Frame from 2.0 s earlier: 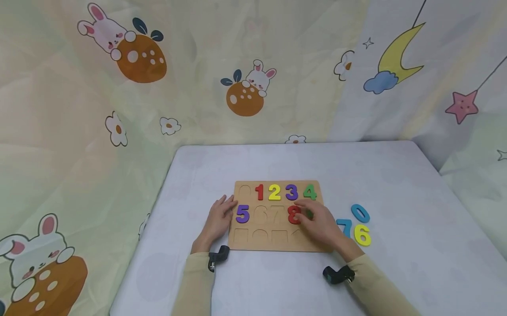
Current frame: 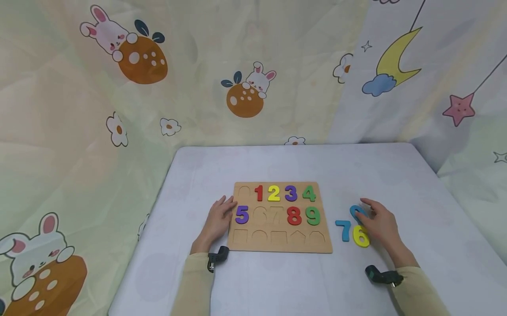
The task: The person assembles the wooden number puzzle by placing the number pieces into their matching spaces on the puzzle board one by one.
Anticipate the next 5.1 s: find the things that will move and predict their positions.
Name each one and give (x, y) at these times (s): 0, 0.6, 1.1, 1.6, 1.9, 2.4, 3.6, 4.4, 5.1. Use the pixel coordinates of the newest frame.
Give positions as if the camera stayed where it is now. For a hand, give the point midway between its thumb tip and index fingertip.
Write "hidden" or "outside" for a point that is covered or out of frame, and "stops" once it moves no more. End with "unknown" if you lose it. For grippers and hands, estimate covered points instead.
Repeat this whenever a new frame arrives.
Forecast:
blue number 0 piece: (359, 213) (353, 214) (352, 214) (347, 211) (338, 210) (325, 206) (300, 203) (277, 204) (261, 203)
right hand: (364, 208) (355, 212) (354, 215) (350, 208) (340, 206) (326, 204) (298, 202) (275, 205) (259, 204)

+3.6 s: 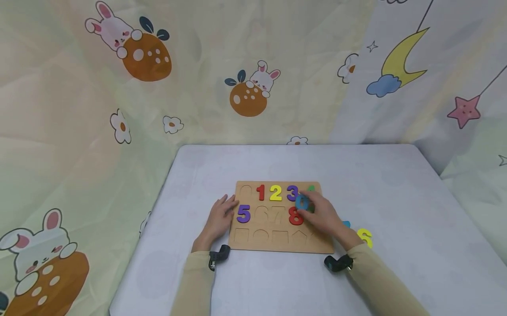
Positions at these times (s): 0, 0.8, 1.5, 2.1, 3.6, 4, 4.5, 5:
blue number 0 piece: (303, 203) (279, 204) (263, 203) (255, 196) (246, 193) stops
right hand: (300, 202) (277, 204) (261, 203) (254, 196) (244, 192) (249, 191) (255, 197) (259, 202)

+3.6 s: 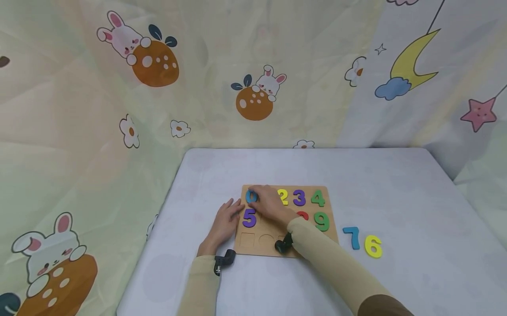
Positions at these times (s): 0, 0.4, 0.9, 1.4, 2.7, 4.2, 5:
right hand: (250, 195) (255, 195) (260, 201) (265, 206) (299, 207) (343, 219) (355, 235)

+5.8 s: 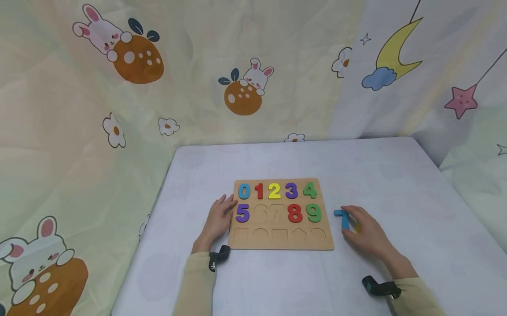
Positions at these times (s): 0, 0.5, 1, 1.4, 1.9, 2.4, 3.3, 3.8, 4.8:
blue number 7 piece: (343, 219) (330, 214) (312, 213) (307, 215) (301, 214) (296, 211) (277, 211) stops
right hand: (346, 220) (333, 217) (313, 216) (307, 217) (301, 216) (297, 213) (277, 214) stops

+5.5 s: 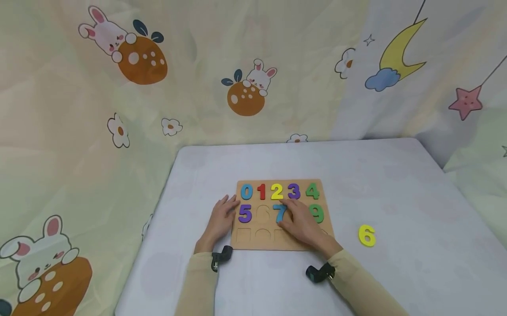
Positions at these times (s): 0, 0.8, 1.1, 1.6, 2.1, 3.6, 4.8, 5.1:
yellow number 6 piece: (367, 235) (367, 235) (367, 235) (367, 235) (367, 235) (359, 230) (316, 213) (306, 211)
right hand: (281, 212) (309, 204) (329, 207) (351, 213) (363, 221) (360, 231) (315, 212) (306, 210)

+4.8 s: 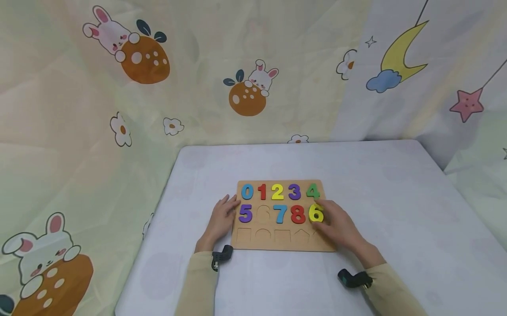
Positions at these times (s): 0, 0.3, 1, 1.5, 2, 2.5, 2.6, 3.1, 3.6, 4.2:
yellow number 6 piece: (316, 213) (306, 211) (285, 213) (275, 213) (268, 214) (264, 213) stops
right hand: (316, 213) (306, 211) (285, 214) (273, 213) (266, 214) stops

